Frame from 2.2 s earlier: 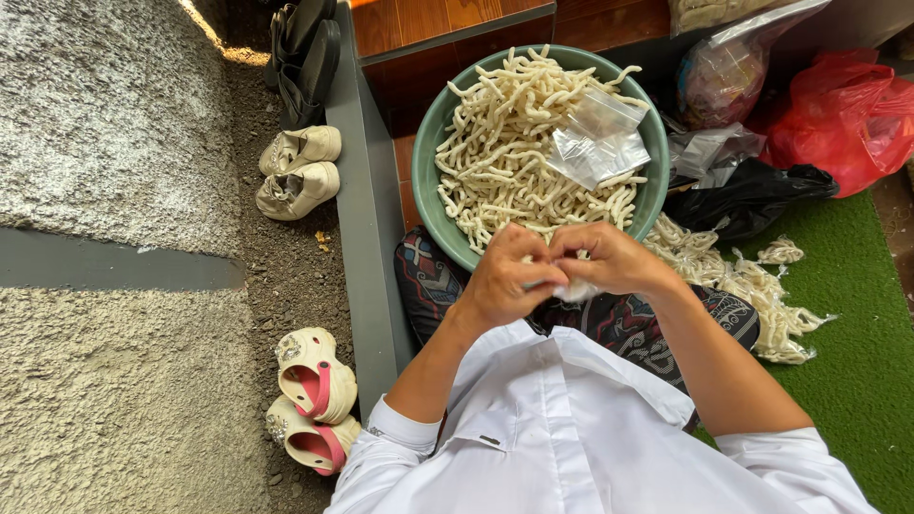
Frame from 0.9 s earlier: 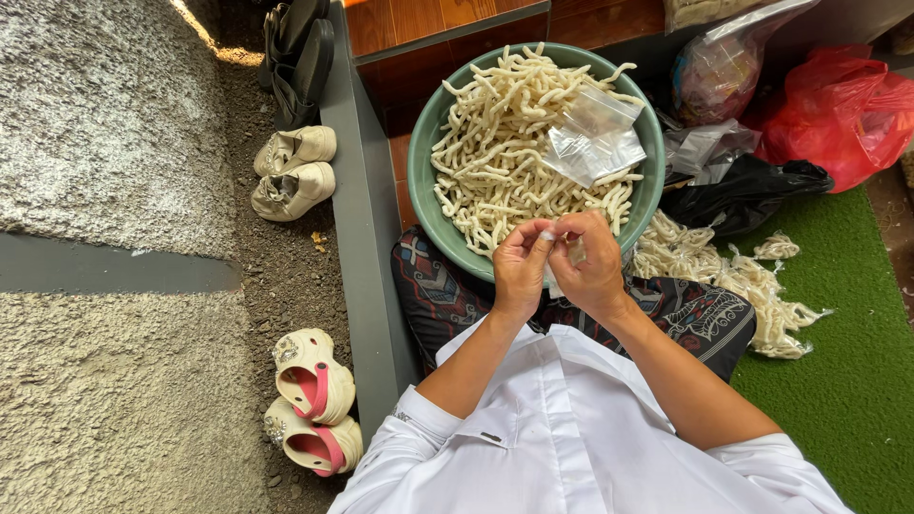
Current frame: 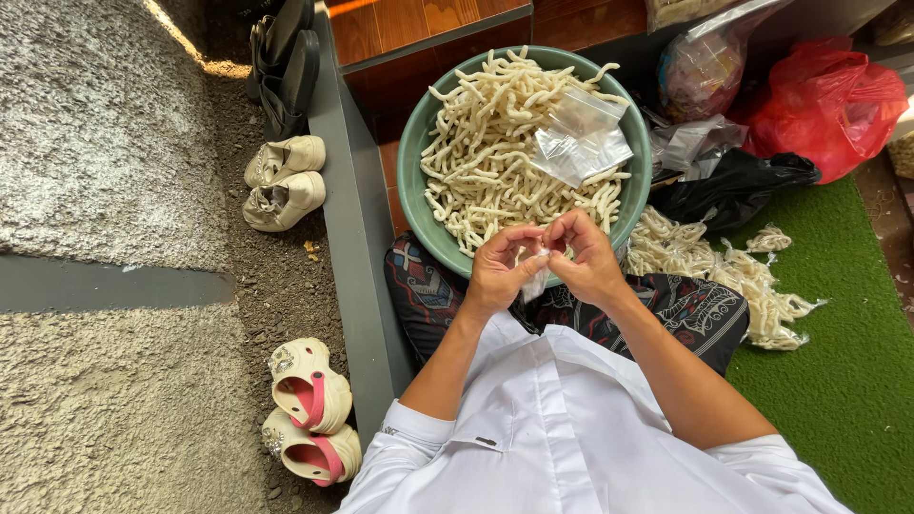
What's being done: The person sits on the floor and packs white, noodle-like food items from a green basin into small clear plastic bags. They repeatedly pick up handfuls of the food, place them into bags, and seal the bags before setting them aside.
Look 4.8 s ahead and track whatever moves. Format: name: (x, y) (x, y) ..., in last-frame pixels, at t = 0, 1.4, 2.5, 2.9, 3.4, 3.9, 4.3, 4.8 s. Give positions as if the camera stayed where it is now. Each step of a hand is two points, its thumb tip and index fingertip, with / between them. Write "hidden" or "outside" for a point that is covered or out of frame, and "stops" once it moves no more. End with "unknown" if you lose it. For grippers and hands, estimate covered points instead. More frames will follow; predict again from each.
small clear bag of noodle snacks: (536, 276) (658, 247) hidden hidden hidden hidden hidden hidden
small clear plastic bag: hidden hidden (577, 228) (554, 257) (555, 279) (547, 274) (543, 269) (530, 285)
left hand: (542, 259)/(539, 235) (542, 209)/(531, 177) (566, 261)/(567, 255) (542, 224)/(546, 216) (547, 239)/(546, 255) (533, 230)/(545, 243) (540, 242)/(538, 243) (507, 253)/(518, 279)
right hand: (548, 253)/(555, 236) (713, 257)/(716, 253) (595, 225)/(593, 220) (567, 249)/(557, 243) (555, 232)/(561, 242) (543, 242)/(553, 251) (544, 254)/(553, 245) (550, 279)/(552, 281)

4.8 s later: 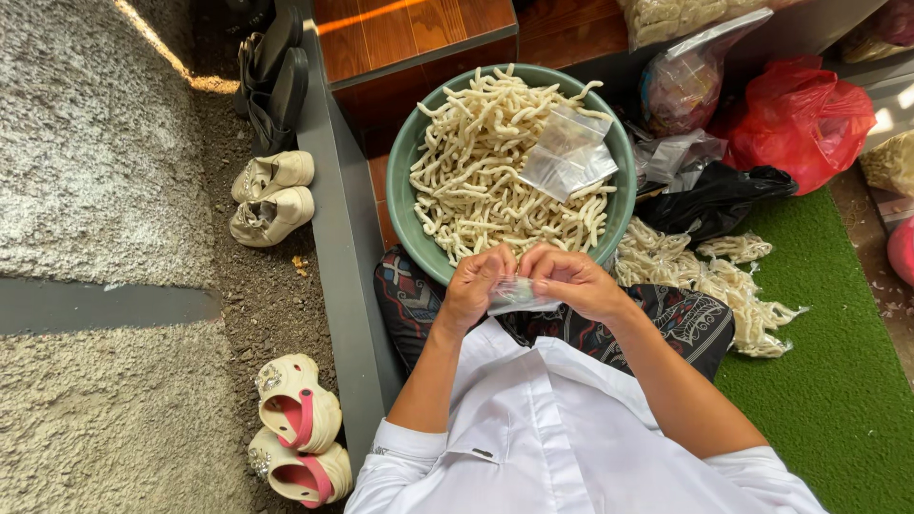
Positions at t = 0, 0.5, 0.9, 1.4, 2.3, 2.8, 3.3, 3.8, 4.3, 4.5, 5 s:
small clear plastic bag: (520, 294) (476, 241) (451, 219) (446, 217) (444, 226) (480, 229) (496, 232) (505, 235) (512, 241) (511, 241) (503, 235)
handful of white noodle snacks: hidden hidden hidden (487, 259) (506, 238) (531, 162) (499, 192) (501, 186) (489, 195) stops
left hand: (496, 263)/(508, 288) (464, 220)/(458, 222) (428, 220)/(434, 203) (442, 228)/(435, 206) (433, 225)/(428, 210) (460, 230)/(469, 217) (488, 236)/(489, 211) (500, 238)/(501, 213) (511, 246)/(515, 226) (513, 246)/(517, 225) (509, 237)/(511, 212)
right hand: (539, 288)/(541, 290) (532, 229)/(525, 213) (479, 272)/(484, 237) (478, 272)/(486, 261) (501, 247)/(499, 229) (539, 164)/(526, 170) (494, 214)/(495, 204) (502, 217)/(500, 194) (488, 222)/(487, 198) (488, 213)/(484, 192) (494, 211)/(486, 198)

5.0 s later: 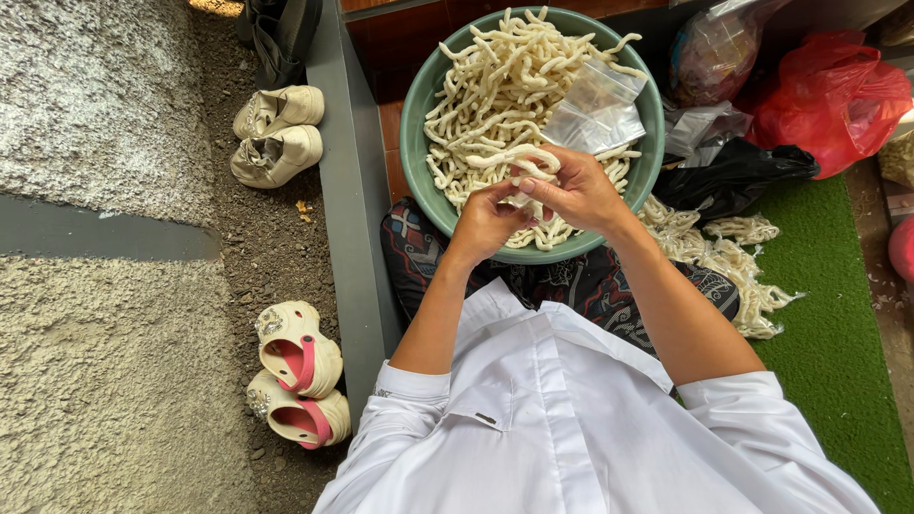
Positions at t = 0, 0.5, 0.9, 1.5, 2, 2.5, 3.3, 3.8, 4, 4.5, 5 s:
small clear plastic bag: (526, 208) (522, 199) (528, 201) (529, 198) (523, 196) (511, 193) (489, 178) (485, 179) stops
handful of white noodle snacks: (524, 163) (545, 178) (533, 197) (533, 192) (529, 190) hidden hidden hidden hidden hidden hidden
handful of white noodle snacks: hidden hidden hidden hidden hidden hidden hidden (524, 234) (534, 241) (542, 193) (548, 173)
left hand: (530, 211)/(535, 186) (517, 210)/(516, 175) (527, 212)/(529, 179) (526, 207)/(526, 172) (525, 209)/(527, 171) (506, 198)/(503, 161) (484, 190)/(479, 153) (483, 190)/(477, 156) (482, 190)/(476, 156) (478, 193)/(472, 159) (478, 197)/(477, 163)
right hand: (522, 182)/(513, 168) (545, 188)/(535, 176) (539, 215)/(544, 186) (551, 207)/(537, 170) (542, 200)/(531, 174) (558, 189)/(543, 186) (505, 245)/(505, 229) (527, 245)/(516, 245) (533, 260)/(519, 246) (563, 183)/(555, 176) (571, 159)/(565, 150)

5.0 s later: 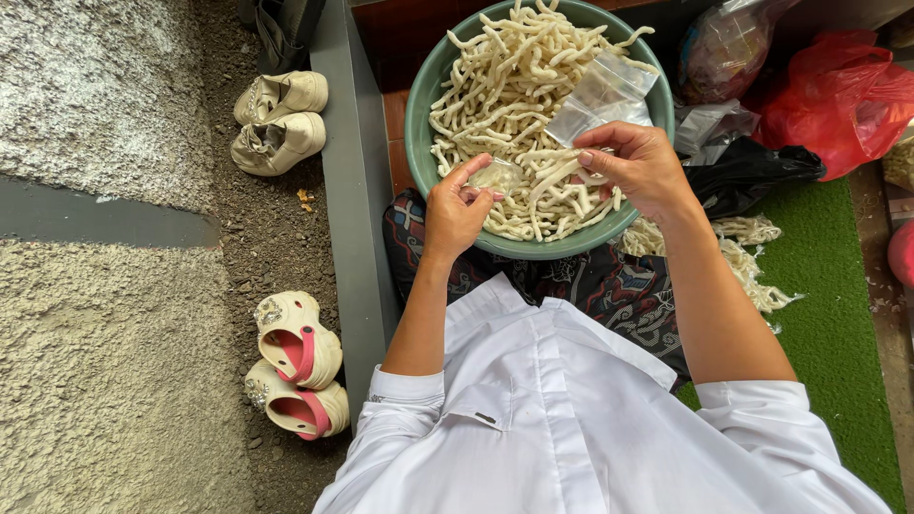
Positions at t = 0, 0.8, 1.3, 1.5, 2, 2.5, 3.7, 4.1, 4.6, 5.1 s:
small clear plastic bag: (494, 178) (524, 184) (522, 180) (515, 180) (526, 194) (527, 179) (537, 185) (527, 206) (537, 217) (539, 227)
left hand: (487, 191)/(487, 156) (517, 202)/(520, 165) (514, 197)/(517, 155) (514, 192)/(516, 151) (511, 213)/(549, 193) (492, 178)/(537, 170) (523, 212)/(548, 177) (496, 179)/(543, 171) (522, 206)/(558, 196) (530, 185)/(542, 198)
right hand: (584, 155)/(579, 146) (552, 154)/(555, 143) (548, 173)/(549, 160) (551, 197)/(533, 179) (541, 177)/(534, 171) (545, 151)/(546, 143) (557, 156)/(544, 138) (537, 167)/(540, 164) (537, 165)/(537, 159) (542, 132)/(539, 124)

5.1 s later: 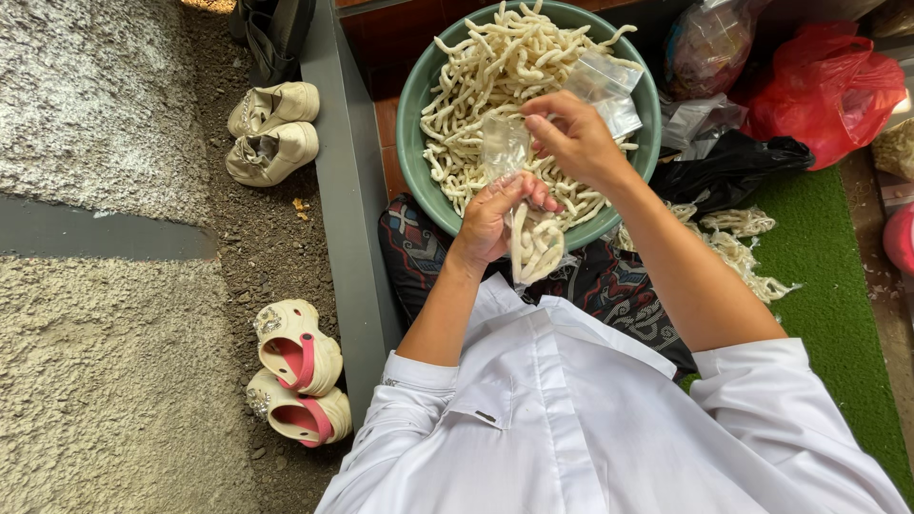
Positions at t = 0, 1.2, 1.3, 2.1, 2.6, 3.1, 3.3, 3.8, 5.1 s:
small clear plastic bag: (528, 221) (517, 167) (527, 160) (580, 268) (543, 262) (546, 230) (546, 229) (549, 226) (601, 262)
left hand: (518, 180)/(530, 193) (527, 200)/(530, 189) (520, 186)/(520, 174) (556, 263)/(559, 259) (525, 209)/(534, 209) (531, 204)/(535, 202) (529, 204)/(535, 201) (552, 224)/(548, 219) (578, 243)/(588, 230)
right hand: (528, 127)/(524, 120) (542, 206)/(547, 204) (545, 205)/(544, 204) (555, 250)/(553, 245) (554, 221)/(550, 211) (539, 221)/(538, 195) (543, 217)/(545, 192) (553, 221)/(561, 206) (642, 222)/(640, 217)

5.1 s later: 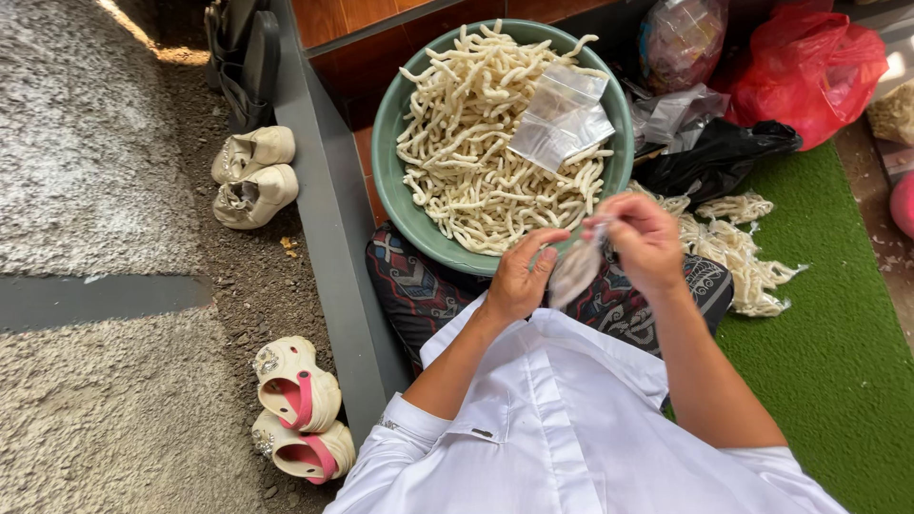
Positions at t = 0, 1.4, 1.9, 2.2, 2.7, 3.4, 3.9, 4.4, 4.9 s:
small clear plastic bag: hidden (508, 220) (459, 212) (375, 221) (481, 224) (506, 251) (497, 258) (494, 258) (490, 269)
bunch of empty clear plastic bags: (561, 117) (505, 187) (524, 167) (549, 107) (511, 176) (511, 195) stops
left hand: (551, 251)/(561, 237) (488, 199)/(485, 197) (413, 204)/(423, 192) (360, 225)/(375, 216) (447, 203)/(461, 199) (495, 245)/(499, 218) (486, 224)/(490, 237) (480, 236)/(482, 239) (477, 237)/(478, 243)
right hand: (611, 223)/(608, 219) (527, 190)/(520, 181) (549, 167)/(548, 163) (568, 106)/(571, 110) (514, 216)/(499, 173) (512, 221)/(509, 226) (502, 236)/(505, 239) (496, 233)/(511, 242) (490, 244)/(500, 250)

